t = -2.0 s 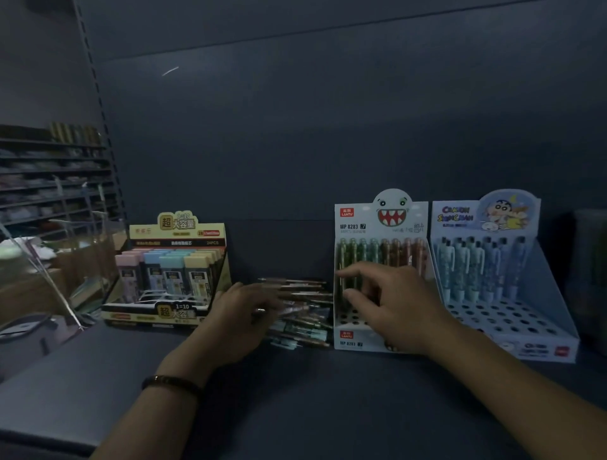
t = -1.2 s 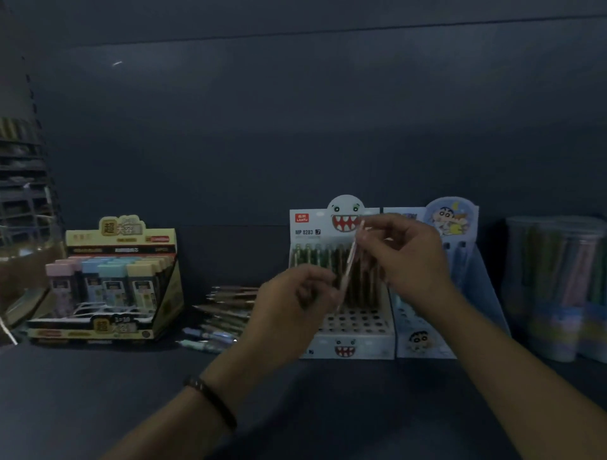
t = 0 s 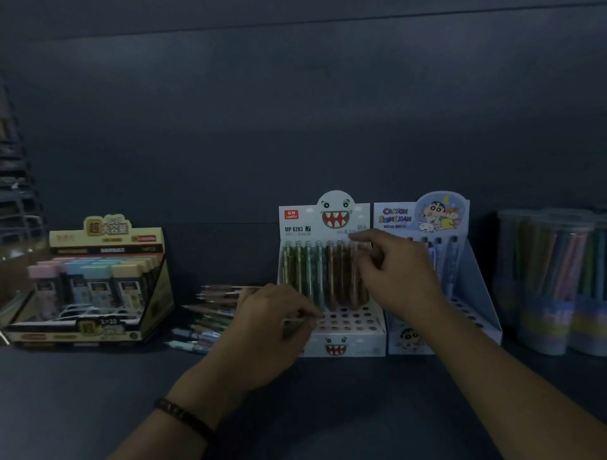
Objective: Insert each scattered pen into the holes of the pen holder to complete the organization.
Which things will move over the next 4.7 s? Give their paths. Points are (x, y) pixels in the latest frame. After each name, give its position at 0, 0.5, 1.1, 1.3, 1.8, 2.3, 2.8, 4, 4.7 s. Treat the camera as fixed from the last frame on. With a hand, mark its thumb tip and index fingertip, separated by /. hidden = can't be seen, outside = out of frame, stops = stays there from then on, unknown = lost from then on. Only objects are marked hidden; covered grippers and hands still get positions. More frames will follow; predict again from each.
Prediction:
translucent pink pen: hidden hidden hidden hidden (252, 286) (341, 273) (373, 257) hidden hidden
blue cartoon pen: (194, 335) (194, 335) (194, 335) (194, 335) (194, 335) (194, 335) (194, 335) hidden (212, 353)
left hand: (312, 322)/(319, 317) (200, 356)/(216, 341) (224, 348)/(235, 329) (226, 346)/(229, 331) (252, 283)/(257, 285) (336, 258)/(344, 258) (347, 326)/(346, 320) (275, 299)/(276, 292) (202, 351)/(219, 340)
right hand: (360, 249)/(349, 236) (303, 282)/(292, 277) (306, 285)/(296, 286) (306, 284)/(298, 286) (306, 270)/(303, 264) (347, 236)/(344, 221) (375, 223)/(378, 211) (332, 258)/(327, 254) (316, 270)/(312, 276)

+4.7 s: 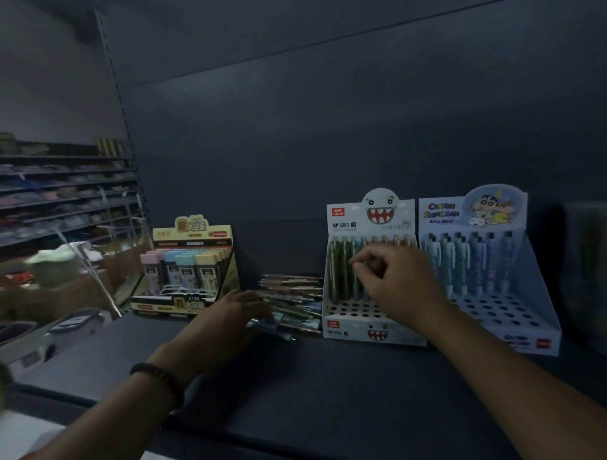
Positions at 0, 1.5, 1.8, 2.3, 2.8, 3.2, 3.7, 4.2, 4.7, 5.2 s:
blue cartoon pen: (268, 328) (371, 265) (401, 241) (514, 250) (519, 258) (514, 258) (510, 259) (512, 261) hidden hidden
mint cartoon pen: (268, 333) (268, 333) (268, 333) (268, 333) (268, 333) (268, 333) (268, 333) (268, 333) (268, 333) (249, 334)
left hand: (261, 327)/(275, 320) (361, 264)/(363, 256) (396, 294)/(401, 281) (495, 312)/(495, 298) (491, 331)/(491, 313) (488, 326)/(493, 302) (484, 323)/(491, 297) (471, 318)/(478, 309) (284, 318)/(293, 303) (240, 338)/(253, 326)
right hand: (357, 263)/(354, 268) (387, 234)/(387, 237) (424, 211)/(425, 218) (512, 209)/(510, 196) (511, 225)/(509, 208) (510, 225)/(506, 209) (513, 233)/(497, 224) (514, 238)/(501, 224) (347, 274)/(348, 280) (275, 322)/(287, 330)

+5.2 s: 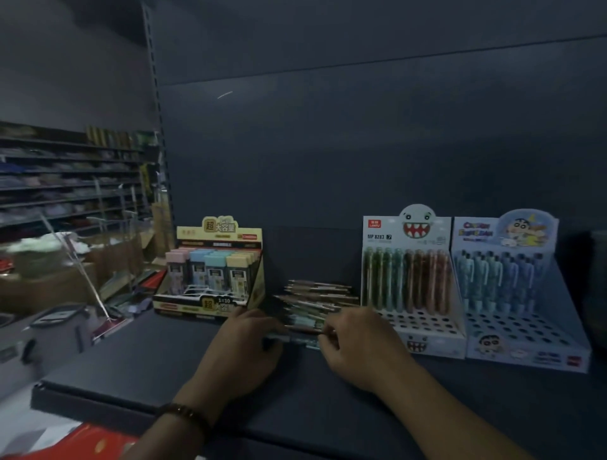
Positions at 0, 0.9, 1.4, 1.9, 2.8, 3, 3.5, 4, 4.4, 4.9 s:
mint cartoon pen: (292, 340) (317, 313) (393, 287) (501, 261) (482, 287) (477, 286) hidden hidden hidden hidden
translucent brownish-pink pen: (313, 332) (313, 332) (313, 332) (313, 332) (313, 332) (313, 332) hidden hidden hidden (348, 301)
left hand: (277, 343)/(289, 332) (292, 333)/(296, 327) (372, 320)/(374, 315) (492, 315)/(487, 307) (481, 344)/(496, 326) (478, 333)/(493, 320) (336, 297)/(344, 289) (319, 328)/(325, 325) (329, 334)/(330, 330) (338, 316)/(339, 311)
right hand: (320, 329)/(330, 338) (341, 299)/(339, 306) (412, 262)/(407, 259) (508, 232)/(512, 209) (480, 268)/(467, 249) (489, 274)/(470, 248) (399, 270)/(395, 267) (373, 285)/(369, 291) (364, 302)/(361, 309) (365, 289)/(365, 293)

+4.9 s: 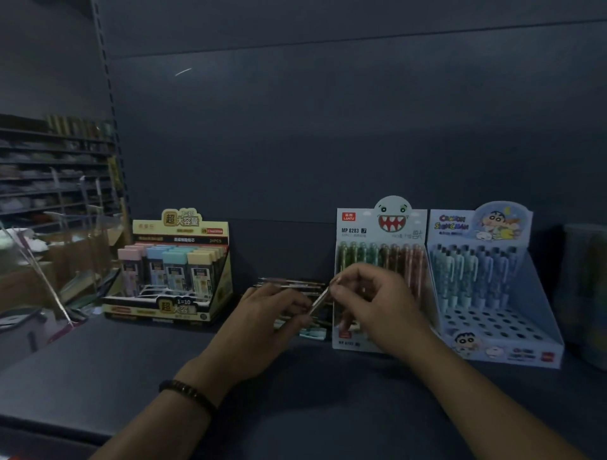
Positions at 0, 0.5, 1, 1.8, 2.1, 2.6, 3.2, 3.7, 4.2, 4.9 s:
translucent brownish-pink pen: (321, 300) (357, 265) (411, 268) (407, 276) (402, 277) (404, 279) hidden hidden hidden hidden
mint cartoon pen: hidden hidden hidden hidden hidden hidden (301, 330) (299, 337) (308, 314) (339, 281)
left hand: (308, 317)/(310, 311) (342, 304)/(332, 306) (382, 340)/(391, 323) (374, 342)/(387, 326) (372, 342)/(389, 325) (353, 324)/(367, 314) (286, 325)/(292, 316) (292, 333)/(296, 329) (296, 321)/(296, 316) (324, 305)/(324, 303)
right hand: (336, 287)/(337, 291) (375, 246)/(377, 230) (426, 236)/(423, 226) (413, 242)/(411, 230) (405, 251)/(403, 237) (413, 263)/(399, 236) (345, 283)/(339, 289) (346, 287)/(339, 296) (331, 300)/(329, 302) (358, 265)/(361, 253)

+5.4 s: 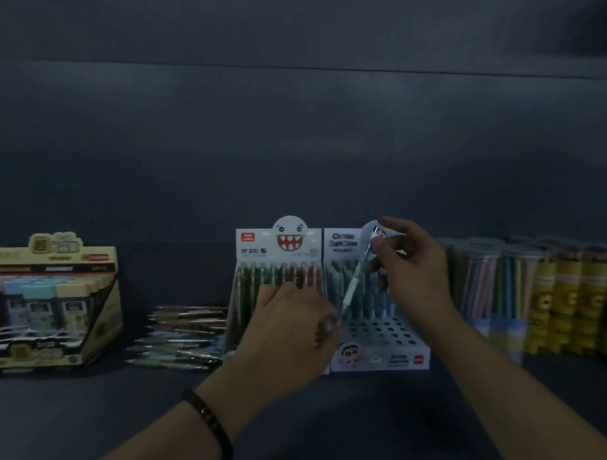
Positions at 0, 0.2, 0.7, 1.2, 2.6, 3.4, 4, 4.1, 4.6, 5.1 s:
mint cartoon pen: (358, 273) (370, 281) (363, 291) (360, 293) hidden hidden hidden hidden hidden hidden
translucent green pen: (171, 363) (171, 363) (171, 363) (171, 363) hidden (183, 364) (191, 338) (186, 341) (213, 315) (256, 277)
left hand: (345, 323)/(339, 314) (359, 352)/(356, 336) (351, 358)/(353, 341) (348, 360)/(355, 336) (220, 346)/(230, 325) (169, 363)/(186, 341) (184, 348)/(186, 336) (187, 348)/(188, 336) (185, 344)/(191, 324) (239, 341)/(226, 310)
right hand: (377, 240)/(378, 223) (389, 248)/(384, 236) (375, 262)/(370, 246) (372, 261)/(368, 245) (290, 292)/(279, 293) (222, 330)/(213, 339) (203, 333)/(205, 330) (208, 324)/(207, 324) (241, 300)/(244, 286) (266, 246)/(270, 229)

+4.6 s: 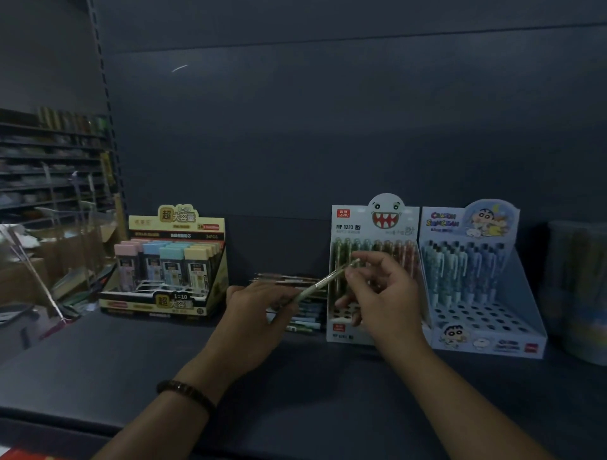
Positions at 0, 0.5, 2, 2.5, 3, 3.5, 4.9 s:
translucent green pen: (321, 284) (361, 250) hidden hidden hidden hidden hidden
translucent olive-green pen: hidden hidden (294, 328) (292, 329) (312, 306) (334, 281) (343, 275)
left hand: (295, 307)/(300, 290) (348, 309)/(336, 279) (289, 322)/(297, 311) (293, 329)/(298, 319) (295, 307)/(304, 310) (313, 302)/(317, 290) (328, 326)/(337, 319)
right hand: (349, 272)/(352, 259) (373, 222)/(377, 205) (365, 266)/(359, 236) (351, 275)/(343, 267) (340, 283)/(332, 270) (354, 257)/(353, 259) (344, 258)/(344, 239)

